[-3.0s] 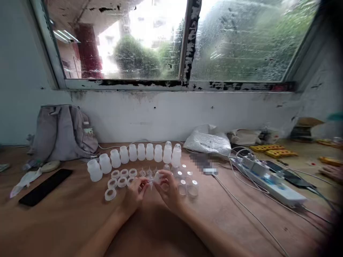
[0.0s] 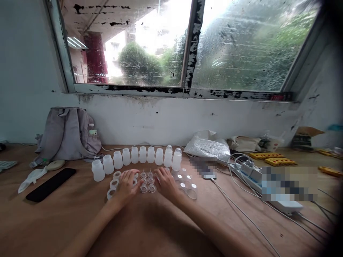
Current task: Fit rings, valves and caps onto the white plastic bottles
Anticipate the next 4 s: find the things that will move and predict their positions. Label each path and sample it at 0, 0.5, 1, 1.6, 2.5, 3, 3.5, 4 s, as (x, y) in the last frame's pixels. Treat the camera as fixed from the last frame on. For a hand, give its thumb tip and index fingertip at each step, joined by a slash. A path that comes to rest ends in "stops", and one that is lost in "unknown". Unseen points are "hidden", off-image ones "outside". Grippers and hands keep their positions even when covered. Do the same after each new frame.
white plastic bottle: (168, 159) (167, 157) (151, 184) (145, 207) (149, 178) (147, 200) (139, 182) (145, 184)
white screw ring: (169, 151) (165, 162) (160, 177) (159, 193) (157, 171) (158, 183) (145, 166) (152, 171)
clear silicone nipple valve: hidden hidden hidden (164, 186) hidden hidden (147, 161) (154, 166)
clear dome cap: (169, 148) (168, 147) (167, 175) (168, 185) (163, 168) (165, 179) (167, 188) (173, 190)
left hand: (141, 180)/(140, 173) (143, 179)/(146, 175) (155, 191)/(150, 174) (148, 196)/(153, 208) (154, 182)/(150, 172) (147, 184)/(158, 198) (137, 173)/(148, 178) (149, 181)/(151, 183)
right hand: (158, 176)/(153, 173) (167, 150)/(167, 146) (164, 176)/(167, 172) (173, 182)/(172, 179) (158, 165)/(160, 168) (158, 176)/(159, 179) (164, 176)/(160, 174) (165, 169)/(163, 172)

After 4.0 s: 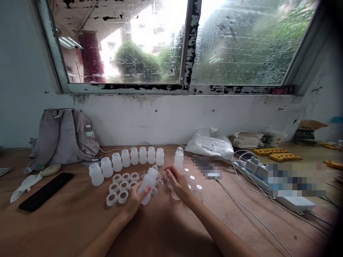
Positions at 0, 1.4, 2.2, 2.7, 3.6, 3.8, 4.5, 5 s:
white plastic bottle: (146, 188) (141, 176) (166, 158) (167, 159) stops
white screw ring: (153, 173) (153, 205) (152, 206) (152, 204) hidden hidden (150, 199) (150, 198)
clear silicone nipple valve: (155, 168) (154, 199) (154, 202) (154, 201) hidden hidden (151, 196) (153, 196)
left hand: (150, 185)/(152, 186) (144, 183)/(138, 170) (152, 202)/(153, 194) (155, 206)/(155, 197) (154, 208)/(155, 198) (157, 209)/(155, 200) (153, 203)/(154, 194) (152, 204)/(154, 193)
right hand: (167, 171)/(165, 174) (153, 198)/(151, 196) (170, 155)/(170, 155) (170, 154)/(170, 153) (153, 199)/(153, 198) (153, 200)/(153, 201) (157, 199)/(153, 197) (159, 201)/(153, 196)

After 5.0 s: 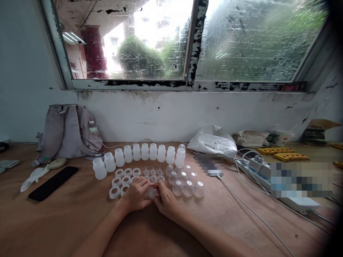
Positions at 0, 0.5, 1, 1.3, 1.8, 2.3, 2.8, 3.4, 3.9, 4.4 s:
white plastic bottle: (180, 158) (180, 158) (180, 158) (180, 158) (180, 158) (180, 158) (180, 158) (181, 158) (160, 160) (163, 181)
white screw ring: (152, 193) (147, 185) (139, 192) (136, 190) (135, 191) (134, 191) (136, 195) (138, 186) stops
white screw ring: (182, 151) (182, 151) (182, 151) (182, 151) (182, 151) (182, 151) (182, 150) (183, 150) (168, 153) (169, 160)
clear silicone nipple valve: (154, 191) (158, 188) (160, 190) (159, 190) (161, 187) stops
clear dome cap: (182, 146) (182, 146) (182, 146) (182, 146) (182, 146) (182, 146) (182, 146) (185, 146) (172, 148) (171, 152)
left hand: (153, 198)/(155, 188) (149, 189)/(150, 183) (142, 198)/(139, 194) (138, 195)/(138, 186) (138, 196)/(138, 186) (138, 195)/(138, 188) (137, 192)/(139, 191) (162, 165)/(162, 162) (165, 163)/(158, 147) (172, 164)/(172, 171)
right hand: (160, 196)/(154, 191) (166, 193)/(158, 186) (167, 190)/(160, 188) (164, 187)/(161, 188) (168, 189)/(161, 186) (166, 185)/(160, 182) (172, 162)/(170, 159) (184, 147)/(183, 143) (167, 145)/(171, 147) (170, 150)/(172, 155)

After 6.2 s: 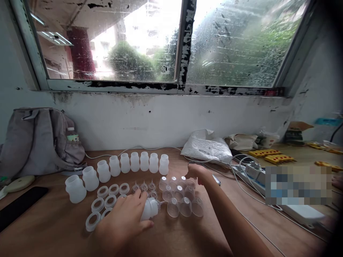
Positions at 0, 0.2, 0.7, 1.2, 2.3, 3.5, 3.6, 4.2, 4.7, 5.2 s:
white plastic bottle: (145, 209) (145, 207) (135, 193) (136, 185) (129, 184) (131, 180) (131, 181) (129, 181) (122, 179) (126, 183)
white screw ring: (154, 207) (154, 204) (144, 190) (144, 181) (141, 180) (143, 177) (143, 177) (143, 175) (146, 215) (144, 231)
clear silicone nipple valve: (161, 203) (161, 201) (150, 189) (149, 178) (147, 177) (148, 173) (148, 173) (148, 172) (146, 208) (144, 227)
clear dome cap: (190, 183) (180, 186) stops
left hand: (151, 220)/(148, 199) (151, 216)/(148, 198) (143, 199)/(136, 194) (144, 187)/(137, 183) (142, 193)/(137, 186) (143, 189)/(137, 181) (143, 189)/(137, 180) (143, 188)/(136, 180) (133, 185)/(126, 176) (136, 189)/(129, 181)
right hand: (187, 179)/(189, 175) (180, 168)/(183, 168) (147, 192)/(148, 191) (144, 185)/(144, 185) (150, 170)/(154, 178) (150, 169)/(155, 171) (151, 169)/(154, 168) (153, 169)/(155, 167) (152, 202)/(149, 211) (149, 181)/(149, 184)

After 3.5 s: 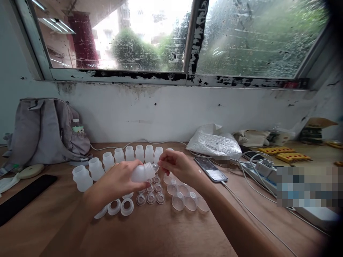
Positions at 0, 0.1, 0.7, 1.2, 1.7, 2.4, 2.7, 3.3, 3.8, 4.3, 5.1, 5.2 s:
white plastic bottle: (139, 174) (139, 175) (137, 176) (129, 173) (133, 177) (172, 148) (185, 154) (180, 163) stops
white screw ring: (150, 171) (150, 171) (150, 170) (152, 208) (150, 224) (150, 224) (150, 225) (152, 223) (155, 211) (147, 174) stops
clear silicone nipple valve: (156, 167) (156, 167) (156, 167) (153, 202) (150, 220) (150, 220) (150, 220) (152, 218) (153, 206) (142, 173) (144, 171) (145, 172)
left hand: (150, 183)/(143, 174) (150, 183)/(143, 174) (150, 183)/(142, 174) (139, 178)/(131, 169) (142, 183)/(135, 174) (149, 179)/(149, 157) (153, 215)/(150, 204) (150, 225)/(153, 215) (151, 210)/(150, 205) (142, 175)/(142, 172) (142, 171)/(142, 173) (142, 171)/(142, 174)
right hand: (157, 163)/(162, 165) (158, 163)/(161, 163) (160, 163)/(162, 161) (158, 195)/(155, 204) (156, 175)/(156, 177) (178, 144)/(176, 144) (188, 150)/(186, 149) (186, 159)/(182, 156) (184, 150)/(182, 149) (148, 174)/(142, 165) (147, 174)/(146, 169) (148, 175)/(146, 169)

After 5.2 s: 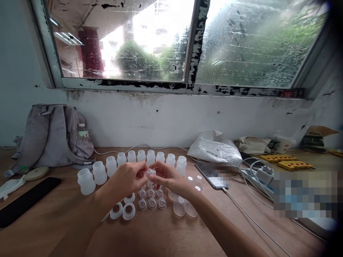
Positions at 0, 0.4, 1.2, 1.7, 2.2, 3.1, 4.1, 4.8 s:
white screw ring: (151, 174) (161, 163) (159, 165) (158, 170) (152, 169) (132, 185) stops
clear silicone nipple valve: (147, 173) (149, 175) (145, 215) (144, 216) (143, 216) (140, 216) stops
left hand: (144, 173)/(144, 176) (146, 180)/(145, 180) (141, 211)/(146, 208) (143, 209)/(146, 208) (140, 210)/(144, 206) (132, 191)/(134, 185) (94, 200)/(96, 195) (89, 202)/(97, 193)
right hand: (151, 176)/(148, 170) (163, 169)/(160, 160) (158, 169)/(156, 159) (157, 171)/(159, 170) (152, 171)/(152, 171) (139, 188)/(134, 187) (164, 215)/(159, 214) (167, 211)/(163, 210)

